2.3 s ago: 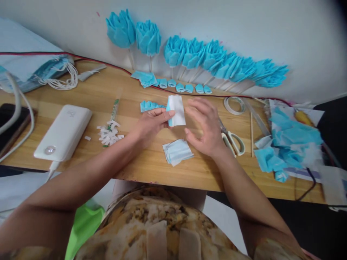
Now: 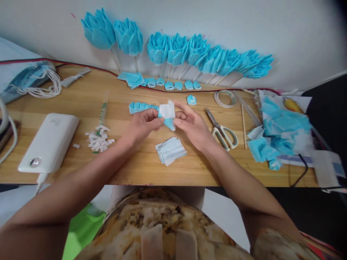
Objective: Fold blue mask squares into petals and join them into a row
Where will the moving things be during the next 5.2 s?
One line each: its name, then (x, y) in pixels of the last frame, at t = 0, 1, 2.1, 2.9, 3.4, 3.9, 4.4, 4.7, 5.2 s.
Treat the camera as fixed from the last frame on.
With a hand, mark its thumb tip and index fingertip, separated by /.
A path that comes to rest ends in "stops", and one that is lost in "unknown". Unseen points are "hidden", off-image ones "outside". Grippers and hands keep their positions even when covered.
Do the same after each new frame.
blue and white mask square: (167, 115) (171, 124) (168, 122) (169, 120) (173, 121) (168, 119) (167, 119) (169, 121) (166, 121)
left hand: (169, 119)/(161, 122) (169, 124)/(165, 132) (169, 116)/(164, 123) (167, 115)/(164, 125) (172, 116)/(168, 127) (170, 117)/(162, 124) (169, 115)/(161, 125) (173, 118)/(166, 125) (172, 118)/(164, 125)
right hand: (170, 122)/(170, 103) (175, 120)/(175, 119) (178, 122)/(173, 116) (168, 122)/(170, 125) (168, 124)/(175, 126) (174, 117)/(174, 116) (179, 112)/(174, 106) (172, 118)/(177, 118) (176, 119)/(171, 120)

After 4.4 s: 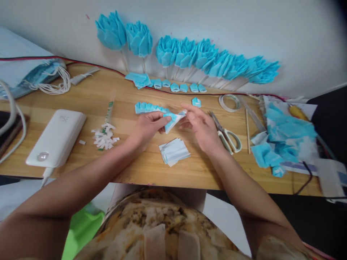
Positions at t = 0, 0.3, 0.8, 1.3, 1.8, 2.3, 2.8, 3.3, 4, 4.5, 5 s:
left hand: (174, 117)/(166, 126) (179, 119)/(171, 126) (178, 120)/(170, 126) (175, 118)/(170, 123) (174, 116)/(169, 121) (173, 118)/(170, 122) (177, 118)/(171, 119) (172, 116)/(169, 117) (173, 118)/(170, 119) (173, 119)/(170, 121) (175, 116)/(175, 116)
right hand: (186, 114)/(180, 107) (177, 120)/(182, 120) (181, 120)/(176, 121) (181, 123)/(174, 120) (180, 124)/(171, 119) (178, 123)/(171, 120) (178, 123)/(170, 119) (182, 123)/(175, 116) (172, 127)/(170, 127) (175, 123)/(176, 124) (176, 120)/(177, 107)

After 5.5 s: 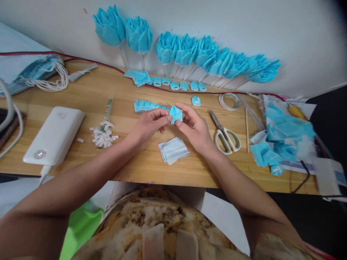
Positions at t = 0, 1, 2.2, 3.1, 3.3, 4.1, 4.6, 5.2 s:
blue and white mask square: (176, 114) (175, 121) (175, 115) (174, 116) (177, 117) (179, 132) stops
thin white tape roll: (229, 102) (229, 102) (229, 102) (229, 102) (229, 102) (228, 100) (195, 125) (188, 125)
left hand: (177, 119)/(169, 120) (174, 121)/(169, 123) (172, 117)/(167, 121) (174, 115)/(167, 123) (173, 118)/(168, 124) (168, 122)/(165, 128) (178, 115)/(179, 104) (179, 127)/(174, 134)
right hand: (173, 122)/(173, 105) (170, 125)/(170, 107) (241, 83)/(224, 83) (246, 116)/(241, 110) (252, 114)/(247, 109) (229, 105)/(226, 103) (197, 112)/(198, 125) (199, 123)/(192, 122)

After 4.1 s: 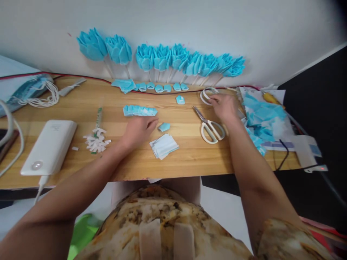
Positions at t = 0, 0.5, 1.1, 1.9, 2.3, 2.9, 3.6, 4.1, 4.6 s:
thin white tape roll: (209, 96) (172, 118) (168, 119) (167, 120) (163, 105) (159, 107) (158, 106) (157, 104) (163, 108)
white-handled scissors: (209, 126) (209, 126) (209, 126) (208, 125) (208, 125) (222, 112) (190, 150) (179, 140) (175, 137)
left hand: (156, 122)/(156, 128) (159, 112)/(162, 104) (162, 123)/(161, 130) (168, 126)/(163, 128) (160, 114)/(161, 122) (153, 108)/(159, 119) (149, 104)/(158, 118) (145, 102)/(158, 118) (155, 116)/(161, 120)
right hand: (211, 100)/(209, 99) (174, 107)/(179, 119) (178, 116)/(174, 118) (174, 118)/(168, 117) (209, 135)/(212, 128) (215, 122)/(213, 109) (217, 162)/(169, 146) (193, 139)/(159, 141) (181, 135)/(159, 136)

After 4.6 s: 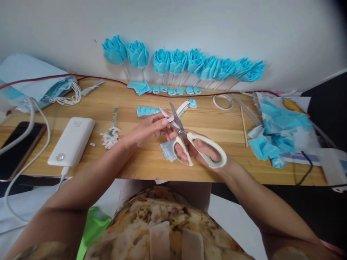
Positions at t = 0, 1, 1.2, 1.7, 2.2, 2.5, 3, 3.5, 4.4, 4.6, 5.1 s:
thin white tape roll: (179, 112) (181, 116) (178, 113) (179, 114) (181, 117) (184, 116) (184, 118) (194, 114) (213, 115) stops
white-handled scissors: (190, 141) (185, 153) (187, 160) (200, 148) (198, 147) (200, 147) (199, 149) (240, 142) (210, 145) stops
small white tape piece: hidden (163, 136) (163, 147) (181, 131) (177, 129) (179, 129) (179, 130) (232, 114) (203, 125) hidden hidden
small white tape piece: hidden hidden hidden hidden hidden (175, 122) (176, 122) (238, 103) (200, 120) (200, 120) hidden
left hand: (171, 120)/(175, 123) (174, 120)/(169, 129) (172, 116)/(168, 127) (172, 117)/(171, 129) (177, 123)/(172, 133) (178, 125)/(174, 134) (173, 124)/(165, 136) (193, 123)/(187, 130) (170, 116)/(173, 117) (169, 116)/(171, 118) (170, 122)/(173, 123)
right hand: (196, 139)/(172, 138) (191, 163)/(168, 150) (192, 171)/(167, 160) (210, 152)/(182, 148) (203, 143)/(183, 146) (203, 141)/(187, 150) (200, 145)/(182, 145) (251, 146)/(233, 129) (221, 132)/(218, 134) (197, 130)/(192, 130) (182, 127)/(181, 128)

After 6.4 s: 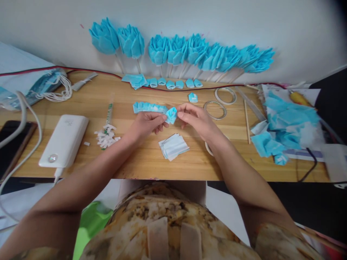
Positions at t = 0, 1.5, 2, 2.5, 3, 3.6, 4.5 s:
small white tape piece: hidden (202, 117) (192, 115) (176, 111) hidden hidden hidden
left hand: (170, 117)/(167, 126) (168, 114)/(164, 120) (172, 116)/(167, 123) (172, 116)/(168, 124) (168, 108)/(166, 121) (170, 119)/(166, 121) (166, 115)/(163, 119)
right hand: (176, 114)/(176, 115) (207, 121)/(205, 121) (217, 114)/(214, 114) (223, 90)/(184, 107) (215, 96)/(178, 112) (187, 110)/(171, 121) (191, 109)/(174, 115)

